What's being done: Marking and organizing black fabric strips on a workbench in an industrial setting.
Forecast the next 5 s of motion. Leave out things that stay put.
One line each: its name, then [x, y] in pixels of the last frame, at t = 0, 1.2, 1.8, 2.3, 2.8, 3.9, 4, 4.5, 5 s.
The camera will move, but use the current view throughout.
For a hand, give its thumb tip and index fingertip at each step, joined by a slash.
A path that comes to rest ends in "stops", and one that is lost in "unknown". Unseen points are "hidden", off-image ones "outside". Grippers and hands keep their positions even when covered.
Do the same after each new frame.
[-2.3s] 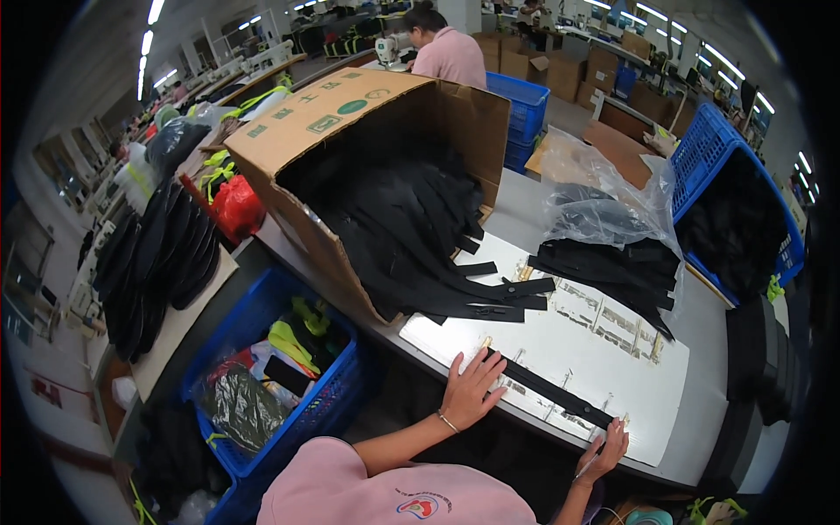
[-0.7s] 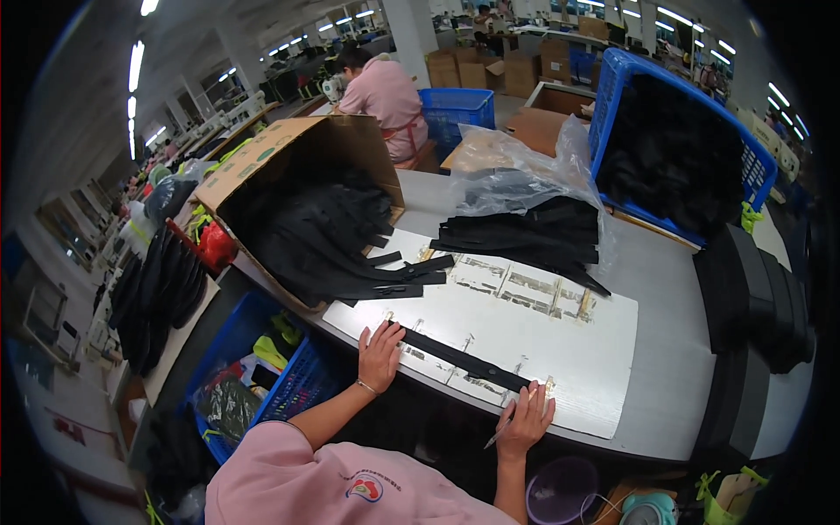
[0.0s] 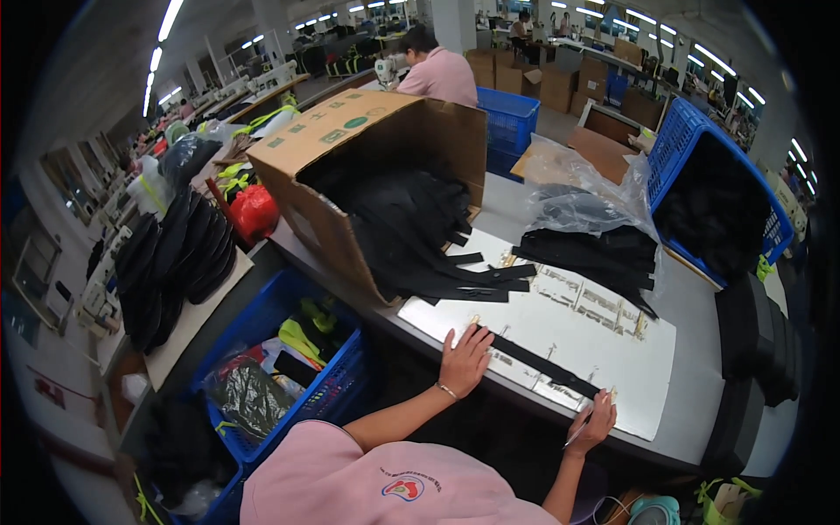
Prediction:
clear marking pen: [577, 432] [568, 445] [564, 446] [573, 443] [544, 484] [516, 443] [511, 458] [538, 415] hidden
right hand: [591, 407]/[599, 395] [584, 418]/[592, 406] [582, 418]/[590, 406] [590, 416]/[599, 401] [518, 457]/[539, 442] [500, 409]/[521, 391] [498, 420]/[522, 400] [521, 407]/[533, 413] [503, 431]/[512, 430]

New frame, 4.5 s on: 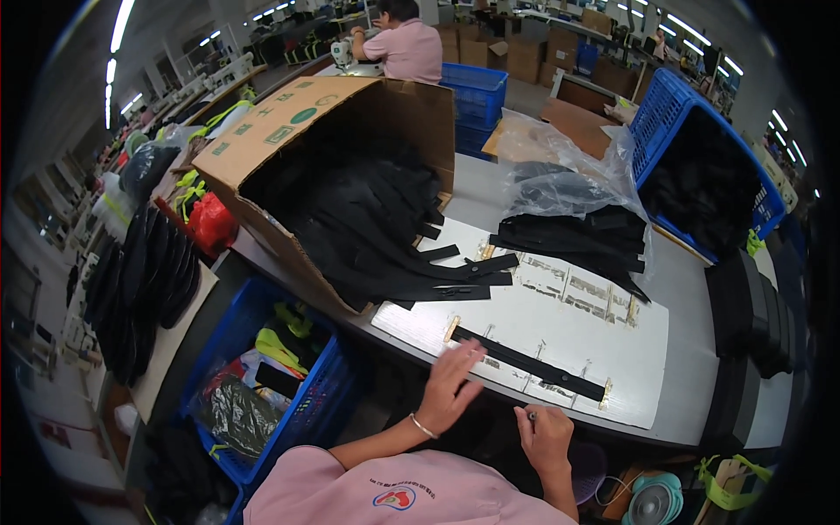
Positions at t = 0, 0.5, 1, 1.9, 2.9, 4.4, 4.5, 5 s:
clear marking pen: [532, 419] hidden hidden [525, 341] [520, 351] [564, 371] stops
left hand: [480, 382]/[479, 348] [529, 426]/[533, 425] [520, 420]/[526, 415] [478, 351]/[480, 344] [475, 349]/[478, 342] [468, 347]/[473, 341] [469, 348]/[474, 340] [523, 368]/[526, 364]
right hand: [513, 412]/[526, 418] [496, 436]/[506, 434] [493, 429]/[500, 429] [497, 338]/[498, 338] [494, 343]/[497, 343] [543, 362]/[543, 364] stops

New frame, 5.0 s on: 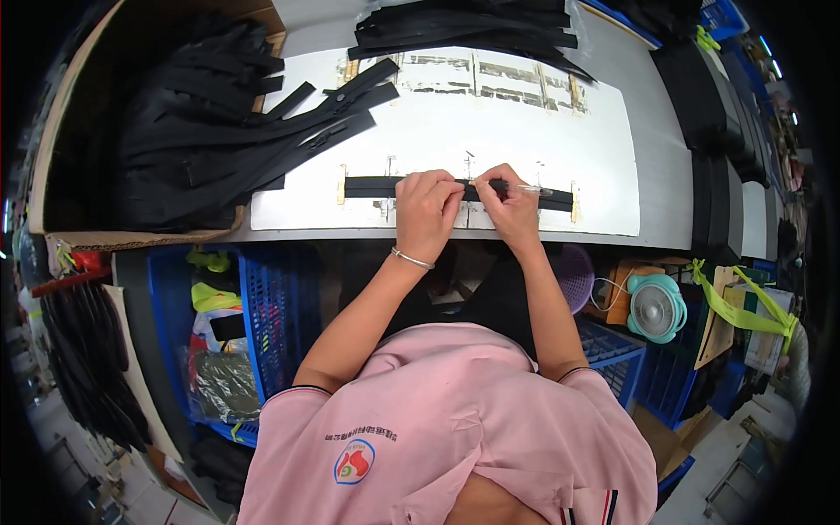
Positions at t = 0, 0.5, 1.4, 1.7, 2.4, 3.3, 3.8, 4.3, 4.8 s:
clear marking pen: [513, 186] [506, 189] [566, 192] [572, 195] [564, 190] [560, 181] [555, 182] stops
left hand: [458, 195]/[459, 189] [456, 196]/[456, 191] [519, 201]/[522, 194] [517, 200]/[520, 195] [517, 200]/[519, 196] [508, 196]/[508, 190] stops
right hand: [479, 183]/[483, 185] [474, 195]/[477, 197] [539, 188]/[541, 191] [541, 187]/[543, 193] [531, 202]/[533, 204] [534, 177]/[533, 177] [529, 175]/[530, 176] stops

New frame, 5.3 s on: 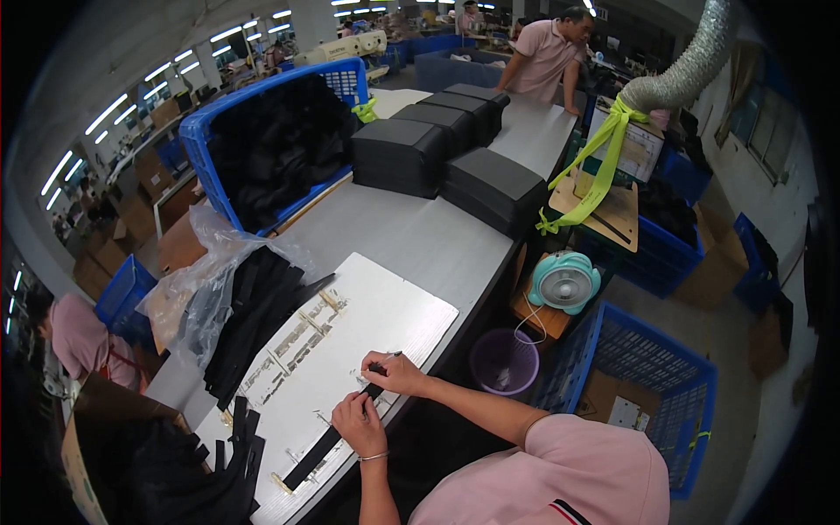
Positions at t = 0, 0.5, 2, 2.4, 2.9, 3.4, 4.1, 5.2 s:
clear marking pen: [385, 361] [384, 361] [385, 361] [385, 362] [386, 360] [386, 360] hidden [393, 340]
right hand: [364, 374]/[366, 369] [363, 373]/[365, 367] [365, 374]/[366, 369] [364, 373]/[366, 368] [365, 373]/[366, 368] [365, 373]/[366, 369] [653, 434]/[654, 432] [386, 323]/[383, 314]

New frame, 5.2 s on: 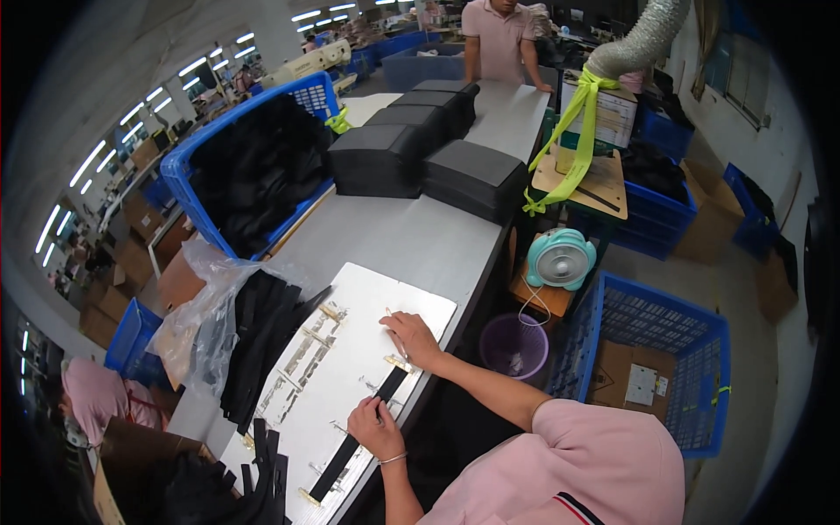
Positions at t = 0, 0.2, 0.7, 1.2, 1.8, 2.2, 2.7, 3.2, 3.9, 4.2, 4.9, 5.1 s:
black zipper strip: [354, 437] [354, 437] [354, 437] [354, 437] [354, 437] [354, 437] [354, 437] [354, 437] [344, 431] [306, 387] [285, 364] [279, 368]
clear marking pen: [396, 343] [404, 342] [407, 342] [416, 332] [413, 337] [403, 343] [394, 343] [395, 344] [421, 399] [375, 354] hidden hidden
left hand: [381, 405]/[378, 401] [383, 406]/[380, 402] [384, 407]/[380, 402] [390, 400]/[384, 397] [388, 402]/[383, 398] [379, 405]/[376, 401] [373, 406]/[368, 401] [374, 405]/[370, 401] [374, 436]/[361, 428] [300, 463]/[287, 459] [253, 435]/[251, 434] [311, 438]/[311, 435]
right hand: [388, 327]/[383, 318] [394, 329]/[389, 323] [395, 329]/[388, 324] [402, 323]/[397, 319] [399, 325]/[392, 320] [393, 331]/[385, 323] [389, 334]/[380, 325] [390, 334]/[380, 325] [402, 392]/[381, 389] [357, 352]/[342, 344] [343, 321]/[334, 310] [339, 318]/[330, 308]

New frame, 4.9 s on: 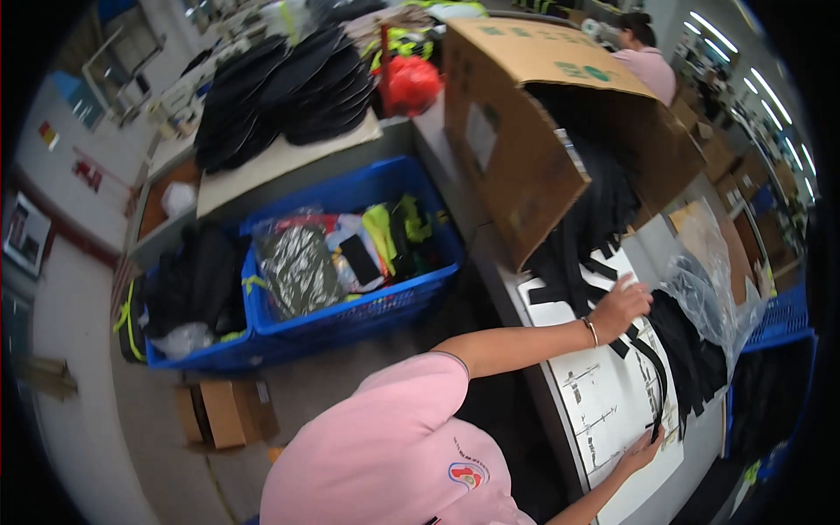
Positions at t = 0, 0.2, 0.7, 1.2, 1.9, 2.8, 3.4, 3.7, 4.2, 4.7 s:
black zipper strip: [655, 361] [655, 353] [660, 348] stops
black zipper strip: [591, 319] [590, 321] [589, 343] stops
left hand: [638, 314]/[641, 313] [605, 365]/[608, 367] [601, 365]/[604, 365] [601, 367]/[604, 366] stops
right hand: [651, 432]/[661, 426] [656, 430]/[665, 424] [663, 424]/[671, 418] stops

